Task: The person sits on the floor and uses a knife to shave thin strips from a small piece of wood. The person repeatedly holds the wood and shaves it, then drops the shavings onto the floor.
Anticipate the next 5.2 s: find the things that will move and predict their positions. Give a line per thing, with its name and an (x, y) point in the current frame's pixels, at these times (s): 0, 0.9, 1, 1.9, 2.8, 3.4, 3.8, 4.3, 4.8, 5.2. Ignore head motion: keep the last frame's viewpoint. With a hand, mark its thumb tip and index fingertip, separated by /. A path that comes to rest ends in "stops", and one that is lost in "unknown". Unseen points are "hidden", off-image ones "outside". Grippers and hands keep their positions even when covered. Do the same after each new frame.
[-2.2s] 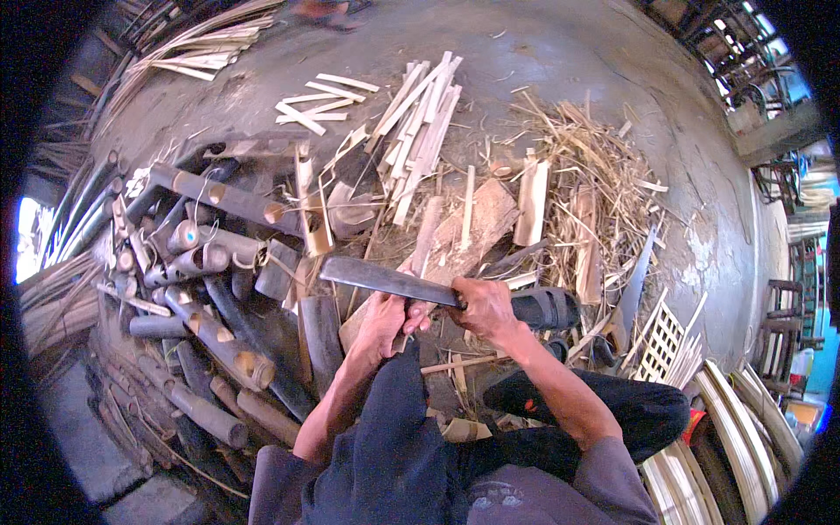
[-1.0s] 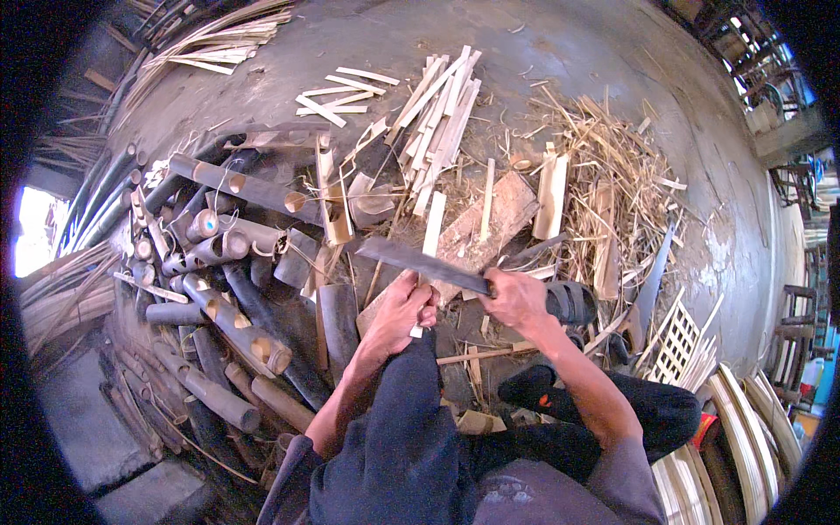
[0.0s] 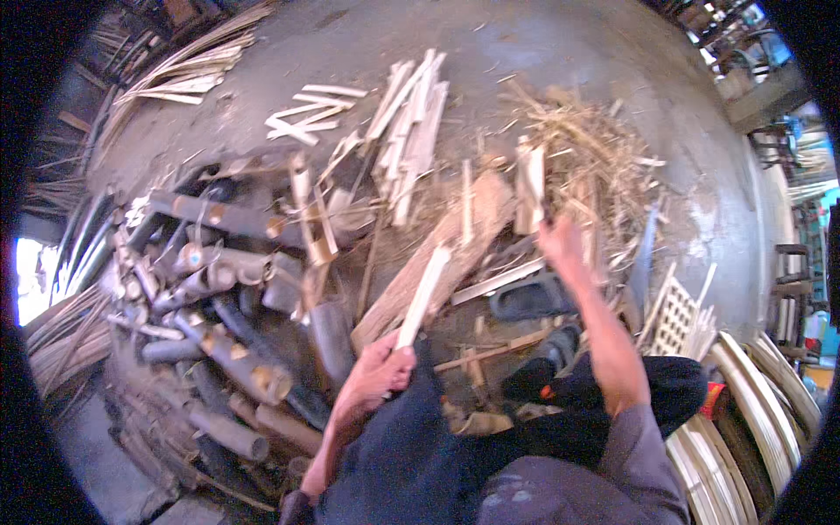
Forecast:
long steel knife: (541, 197) (411, 270) (424, 262) (531, 190) (469, 224) (443, 230) stops
flat bamboo strip: (420, 304) (422, 250) (421, 272) (398, 271) (421, 256) (440, 269) stops
left hand: (416, 348)/(417, 350) (417, 299)/(421, 305) (415, 318)/(420, 317) (424, 284)/(420, 255) (428, 249)/(423, 236) (448, 280)/(443, 264) (451, 280)/(450, 260) (455, 281)/(454, 260) (450, 275)/(449, 262) (449, 285)/(444, 263)
right hand: (516, 236)/(525, 238) (465, 277)/(473, 263) (499, 246)/(507, 243) (534, 249)/(542, 253) (477, 295)/(482, 255) (477, 285)/(462, 311) (475, 282)/(465, 322) (476, 284)/(467, 317) (463, 298)/(456, 270) (465, 299)/(459, 274)

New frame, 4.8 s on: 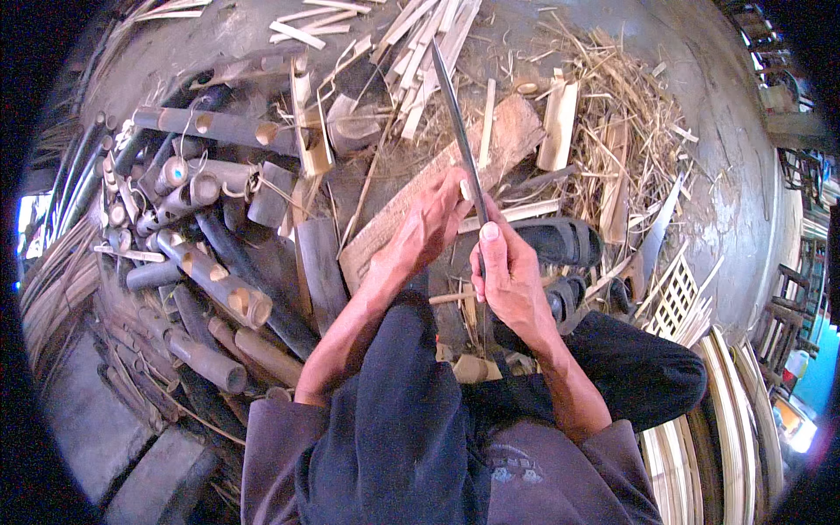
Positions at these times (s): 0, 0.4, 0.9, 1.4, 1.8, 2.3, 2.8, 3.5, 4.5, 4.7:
long steel knife: (462, 138) (462, 142) (448, 197) (456, 208) (402, 220) (464, 201) (480, 144) (468, 151) (463, 149) (454, 136)
flat bamboo strip: (466, 190) (464, 190) (447, 202) (429, 213) (384, 216) (408, 190) (459, 192) (466, 195) (462, 199) (454, 187)
left hand: (469, 198)/(470, 182) (465, 208)/(463, 182) (423, 200)/(420, 216) (380, 209)/(386, 218) (347, 214)/(361, 224) (371, 176)/(375, 154) (465, 208)/(466, 190) (472, 208)/(473, 188) (468, 214)/(468, 195) (459, 215)/(467, 182)
right hand: (483, 227)/(478, 192) (484, 228)/(479, 198) (460, 245)/(461, 234) (466, 252)/(451, 259) (454, 262)/(446, 267) (477, 251)/(475, 235) (504, 220)/(484, 243) (499, 220)/(480, 255) (479, 245)/(476, 209) (478, 234)/(478, 192)

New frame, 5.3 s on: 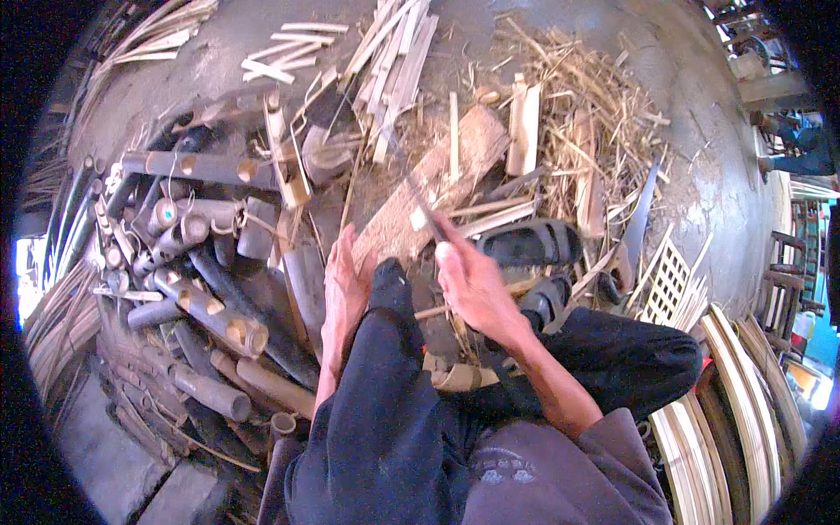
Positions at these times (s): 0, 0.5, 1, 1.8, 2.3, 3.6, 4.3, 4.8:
long steel knife: (415, 188) (409, 203) (422, 214) (394, 226) (444, 217) (446, 229) (494, 186) (529, 155)
flat bamboo strip: (420, 218) (436, 223) (428, 184) (378, 178) (362, 202) (406, 200) (404, 229) (410, 233)
left hand: (379, 252)/(359, 221) (428, 227)/(408, 189) (440, 179)/(431, 172) (391, 166)/(383, 172) (330, 187)/(327, 202) (375, 200)/(359, 182) (397, 265)/(403, 258) (405, 282)/(416, 271)
right hand: (450, 250)/(443, 215) (435, 245)/(439, 226) (431, 240)/(435, 231) (431, 270)/(437, 262) (462, 268)/(466, 276) (453, 263)/(454, 272) (481, 213)/(489, 212) (537, 195)/(546, 201)

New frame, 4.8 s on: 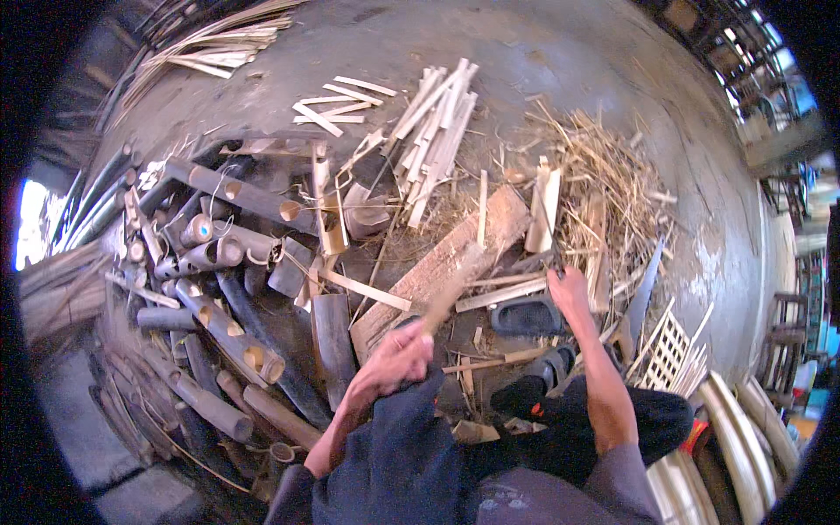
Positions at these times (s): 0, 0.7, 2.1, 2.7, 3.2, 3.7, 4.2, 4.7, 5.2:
long steel knife: (546, 234) (492, 285) (451, 305) (460, 279) (438, 276) (423, 297) (441, 282) (560, 203) (494, 255)
flat bamboo strip: (446, 295) (349, 208) hidden (346, 127) stops
flat bamboo strip: (366, 290) (366, 290) (404, 288) (401, 267) (418, 274) (413, 277) (422, 241) (417, 237) (409, 246)
left hand: (428, 338)/(438, 330) (361, 238)/(340, 230) (364, 273)/(372, 263) (393, 270)/(393, 262) (388, 263)/(391, 254) (379, 272)/(388, 273) (412, 279)/(416, 271) (416, 291)/(419, 259) (416, 247)/(414, 230)
right hand: (550, 270)/(557, 277) (501, 331)/(507, 333) (454, 337)/(458, 350) (472, 326)/(475, 314) (461, 335)/(460, 316) (450, 331)/(449, 344) (467, 326)/(474, 315) (548, 259)/(545, 265) (497, 318)/(490, 308)

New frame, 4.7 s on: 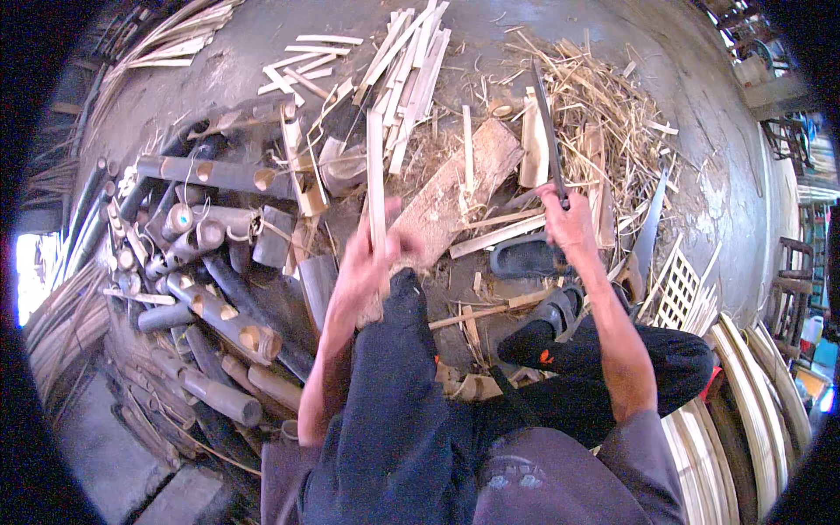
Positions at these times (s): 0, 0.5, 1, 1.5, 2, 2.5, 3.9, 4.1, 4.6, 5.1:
long steel knife: (547, 129) (477, 192) (448, 175) (442, 180) (444, 180) (440, 177) (420, 176) (414, 190) (413, 191) (430, 194)
flat bamboo strip: (377, 184) (378, 194) (415, 214) (445, 224) (448, 224) (447, 223) (424, 228) (421, 237) (432, 230) (450, 192)
left hand: (392, 244)/(392, 208) (390, 195)/(386, 177) (406, 207)/(428, 219) (433, 214)/(446, 234) (434, 215)/(455, 216) (434, 213)/(455, 225) (394, 224)/(397, 203) (379, 231)/(385, 215) (381, 225)/(381, 207) (470, 203)/(464, 192)
right hand: (541, 191)/(539, 197) (489, 263)/(481, 252) (484, 243)/(466, 272) (479, 238)/(463, 280) (482, 240)/(466, 283) (469, 248)/(454, 251) (459, 259)/(452, 230) (455, 258)/(451, 226) (450, 255)/(457, 223) (474, 251)/(473, 224)

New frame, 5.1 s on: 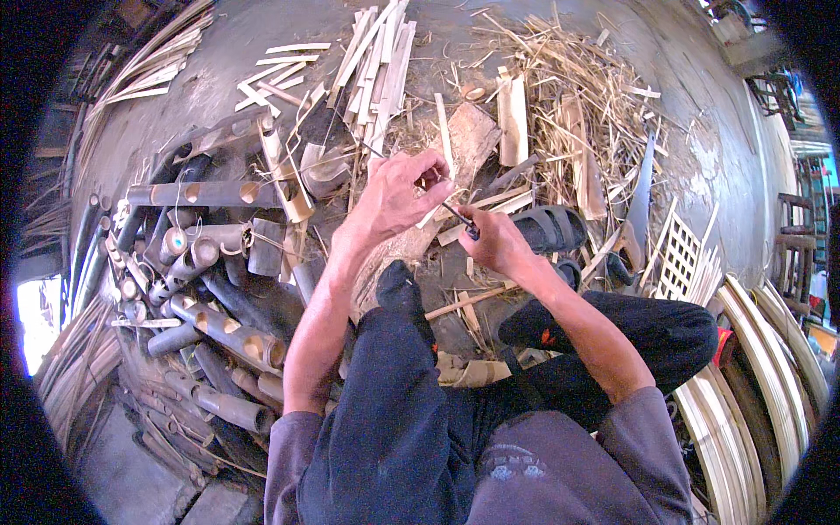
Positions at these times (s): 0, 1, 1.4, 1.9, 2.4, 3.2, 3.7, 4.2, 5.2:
long steel knife: (413, 184) (428, 245) (433, 222) (441, 199) (465, 204) (461, 211) (441, 220) (436, 228) (357, 232)
flat bamboo strip: (430, 180) (386, 156) (399, 159) (438, 180) (475, 170) (488, 178) (460, 172) (453, 187) (362, 226)
left hand: (449, 188)/(442, 177) (385, 157)/(375, 140) (410, 174)/(390, 141) (455, 180)/(435, 177) (485, 177)/(470, 168) (481, 189)/(469, 183) (473, 180)/(458, 173) (471, 188)/(456, 187) (325, 228)/(331, 228)
right hand: (463, 236)/(459, 209) (478, 327)/(472, 292) (461, 285)/(458, 262) (458, 249)/(459, 252) (469, 247)/(467, 246) (467, 248)/(470, 246) (451, 254)/(454, 257) (452, 260)/(458, 260) (403, 283)/(407, 285)

